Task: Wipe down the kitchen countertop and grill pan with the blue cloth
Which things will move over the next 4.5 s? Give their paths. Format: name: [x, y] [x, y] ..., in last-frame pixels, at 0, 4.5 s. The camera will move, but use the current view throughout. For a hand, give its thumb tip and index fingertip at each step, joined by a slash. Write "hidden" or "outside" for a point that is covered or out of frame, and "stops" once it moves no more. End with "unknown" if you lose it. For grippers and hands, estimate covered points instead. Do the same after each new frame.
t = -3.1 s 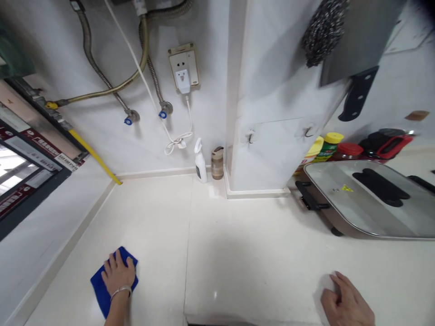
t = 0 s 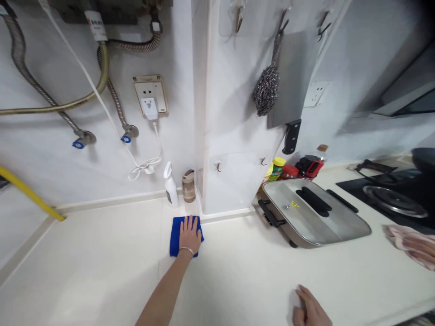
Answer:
blue cloth: [186, 236] [236, 292]
left hand: [198, 231]/[196, 218] outside

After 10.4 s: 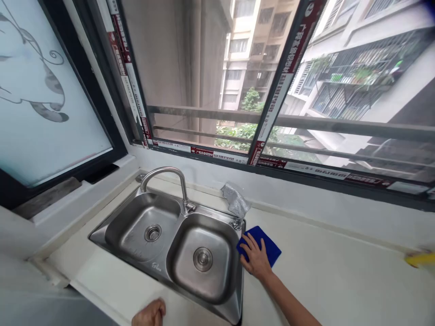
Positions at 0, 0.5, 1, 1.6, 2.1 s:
blue cloth: [259, 249] [261, 233] [261, 233] [260, 287] [262, 322]
right hand: [245, 254]/[240, 247] [247, 230]/[243, 224] [245, 232]/[243, 229] [244, 292]/[238, 286] outside/[234, 319]

